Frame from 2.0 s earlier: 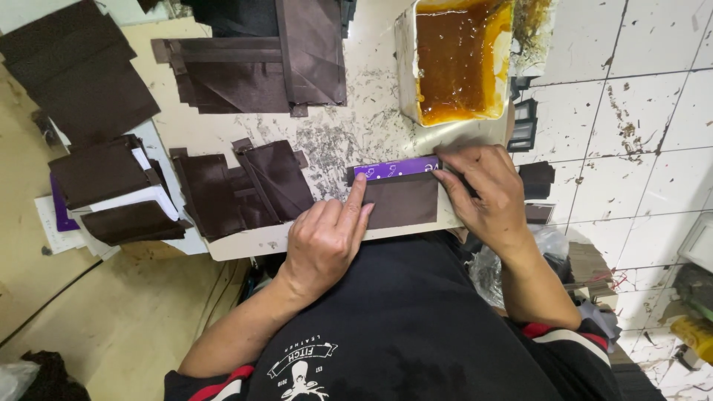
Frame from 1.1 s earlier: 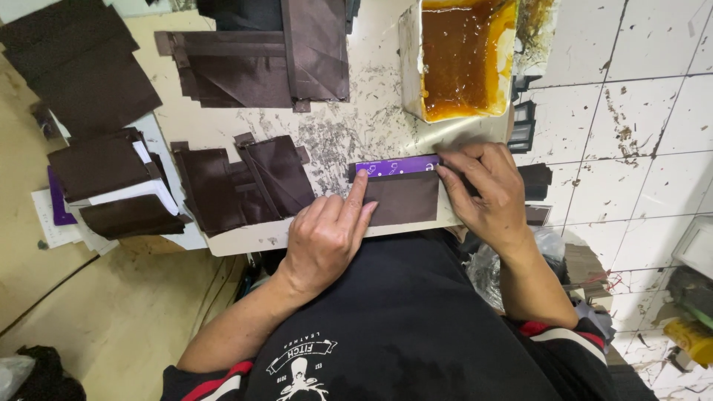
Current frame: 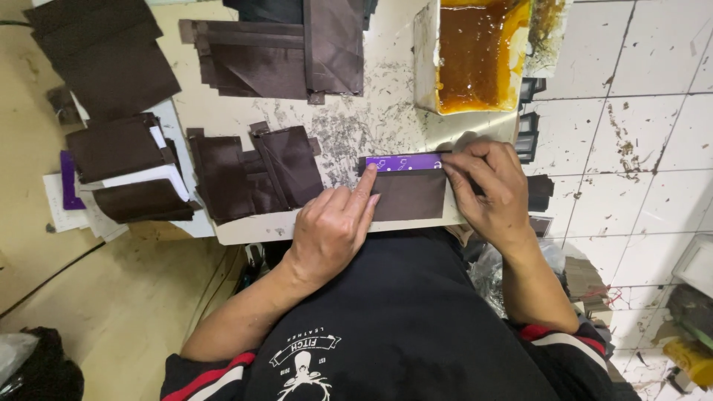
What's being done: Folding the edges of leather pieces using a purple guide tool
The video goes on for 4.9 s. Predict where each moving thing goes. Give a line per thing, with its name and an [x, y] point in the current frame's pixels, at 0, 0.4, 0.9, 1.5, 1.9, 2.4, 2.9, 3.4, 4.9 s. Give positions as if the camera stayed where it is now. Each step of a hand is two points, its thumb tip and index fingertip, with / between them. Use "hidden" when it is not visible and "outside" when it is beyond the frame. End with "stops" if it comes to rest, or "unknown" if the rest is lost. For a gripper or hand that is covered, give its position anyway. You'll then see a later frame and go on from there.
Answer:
dark brown leather pocket piece: [222, 176] [222, 176] [222, 176] [222, 176] [222, 176] [222, 176] [231, 167] [208, 182] [410, 195]
left hand: [376, 198]/[377, 168] [368, 201]/[369, 172] [365, 238]/[382, 215] [163, 209]/[150, 195] [112, 204]/[104, 183] [170, 244]/[166, 235] [211, 173]/[192, 174] [205, 206]/[194, 218] [371, 193]/[369, 168]
right hand: [448, 163]/[443, 157] [441, 180]/[416, 167] [398, 228]/[403, 201] [358, 231]/[375, 241] [369, 224]/[379, 234] [367, 222]/[380, 231] [379, 221]/[384, 229] [382, 241]/[387, 232] [450, 184]/[448, 165]

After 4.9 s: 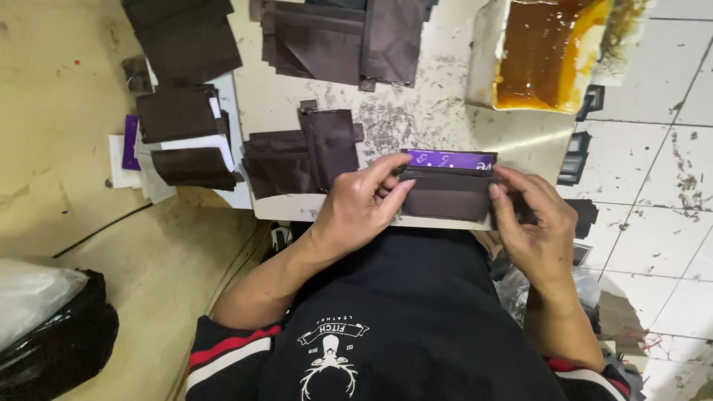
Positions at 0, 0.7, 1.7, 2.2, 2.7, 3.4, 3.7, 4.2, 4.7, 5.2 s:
left hand: [409, 186]/[411, 161] [400, 178]/[411, 157] [400, 173]/[409, 154] [400, 174]/[413, 154] [399, 174]/[412, 154] [416, 201]/[418, 171] [418, 200]/[411, 165] [443, 239]/[454, 190] [393, 240]/[413, 212] [445, 237]/[460, 207]
right hand: [492, 187]/[493, 167] [486, 178]/[480, 161] [486, 174]/[482, 156] [489, 172]/[488, 158] [488, 174]/[489, 158] [484, 199]/[487, 174] [477, 201]/[483, 174] [420, 237]/[453, 180] [444, 246]/[479, 194] [476, 198]/[492, 170]

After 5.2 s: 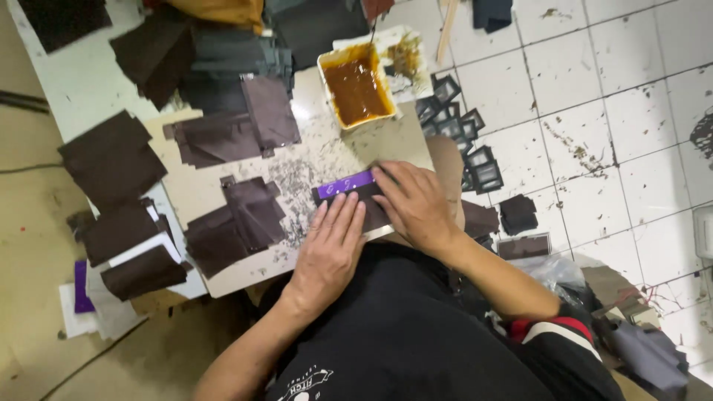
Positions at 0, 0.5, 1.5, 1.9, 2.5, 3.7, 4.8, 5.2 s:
purple guide strip: [345, 185] [344, 182] [378, 150] [379, 152] [375, 149] [348, 169] [297, 184] [297, 184]
dark brown leather pocket piece: hidden hidden [356, 180] [348, 191] [346, 188] [160, 200] [153, 36] hidden
dark brown leather pocket piece: [363, 208] [363, 208] [366, 207] [357, 214] [355, 211] [179, 215] [166, 59] [165, 55]
left hand: [366, 236]/[362, 205] [372, 234]/[361, 203] [346, 196]/[334, 185] [342, 225]/[346, 221] [336, 227]/[342, 218] [135, 221]/[128, 208] [121, 51]/[114, 50] [95, 44]/[98, 57]
right hand: [374, 197]/[374, 172] [364, 187]/[364, 171] [396, 158]/[403, 153] [395, 158]/[402, 154] [391, 156]/[397, 153] [339, 189]/[338, 196] outside [294, 221]/[308, 217]

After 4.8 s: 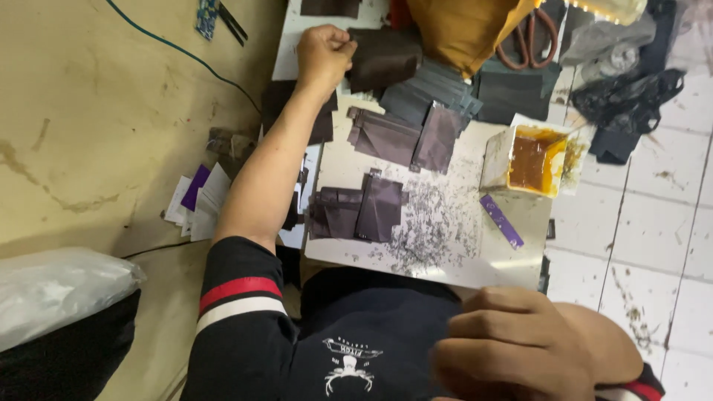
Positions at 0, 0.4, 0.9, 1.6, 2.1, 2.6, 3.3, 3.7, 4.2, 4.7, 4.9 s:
purple guide strip: [501, 221] [501, 221] [507, 219] [510, 220] [506, 226] [532, 225] [475, 218] stops
dark brown leather pocket piece: [330, 7] [330, 7] outside [370, 20] [465, 254] [469, 249] [461, 245] stops
left hand: [356, 41]/[351, 38] [340, 27]/[336, 36] outside [371, 25]/[369, 19] [466, 242]/[474, 229] [464, 232]/[470, 219] [443, 236]/[446, 221] [444, 230]/[448, 215] stops
right hand: [422, 393]/[440, 370] [440, 241]/[450, 244] [513, 234]/[527, 222] [519, 239]/[531, 229] [516, 253]/[528, 251] [542, 250]/[550, 239] [499, 228]/[496, 223] [495, 223]/[492, 218] [496, 222]/[495, 217] [504, 233]/[504, 227] [502, 235]/[502, 228]

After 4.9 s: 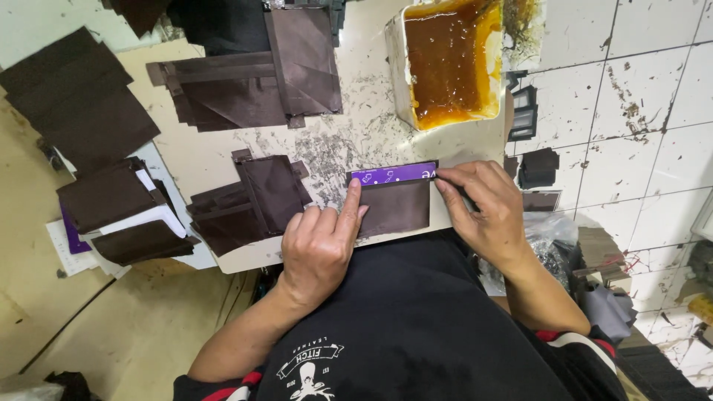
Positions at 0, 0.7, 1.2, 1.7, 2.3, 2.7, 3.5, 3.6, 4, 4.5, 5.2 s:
dark brown leather pocket piece: [306, 62] [306, 62] [306, 62] [306, 62] [372, 176] [390, 271] [396, 212] stops
left hand: [362, 206]/[359, 184] [362, 207]/[359, 184] [361, 210]/[357, 188] [271, 126]/[272, 92] [372, 192]/[355, 196] [393, 285]/[386, 262] [358, 218]/[357, 204] [357, 215]/[355, 193] [354, 206]/[363, 179] [352, 200]/[364, 176] [350, 204]/[361, 187]
right hand: [438, 179]/[435, 172] [438, 172]/[434, 172] [414, 202]/[396, 182] [429, 185]/[421, 178] [408, 246]/[433, 226] [418, 272]/[413, 266] [444, 197]/[454, 184] [444, 195]/[451, 180] [439, 185]/[436, 174] stops

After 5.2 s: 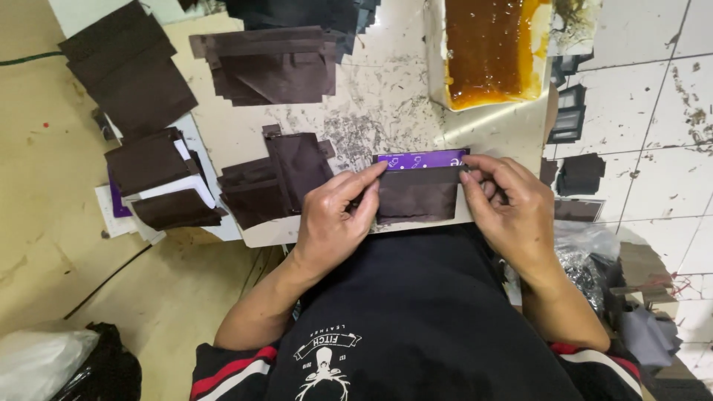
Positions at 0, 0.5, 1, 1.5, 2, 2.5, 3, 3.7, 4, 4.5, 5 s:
purple guide strip: [421, 160] [421, 160] [421, 160] [421, 160] [421, 160] [421, 160] [421, 160] [421, 160] [421, 160] [421, 160] [439, 159]
left hand: [375, 186]/[387, 169] [377, 183]/[391, 162] [380, 182]/[392, 160] [377, 184]/[389, 162] [370, 185]/[380, 164] [371, 187]/[368, 165] [377, 203]/[380, 176] [417, 242]/[420, 201] [397, 247]/[403, 217] [400, 251]/[397, 221] [440, 236]/[436, 200]
right hand: [466, 174]/[464, 159] [469, 171]/[467, 157] [469, 171]/[468, 158] [466, 174]/[465, 159] [463, 174]/[463, 160] [460, 174]/[461, 160] [468, 198]/[452, 171] [404, 238]/[427, 185] [396, 255]/[417, 198] [459, 215]/[465, 185] [456, 170]/[469, 170]

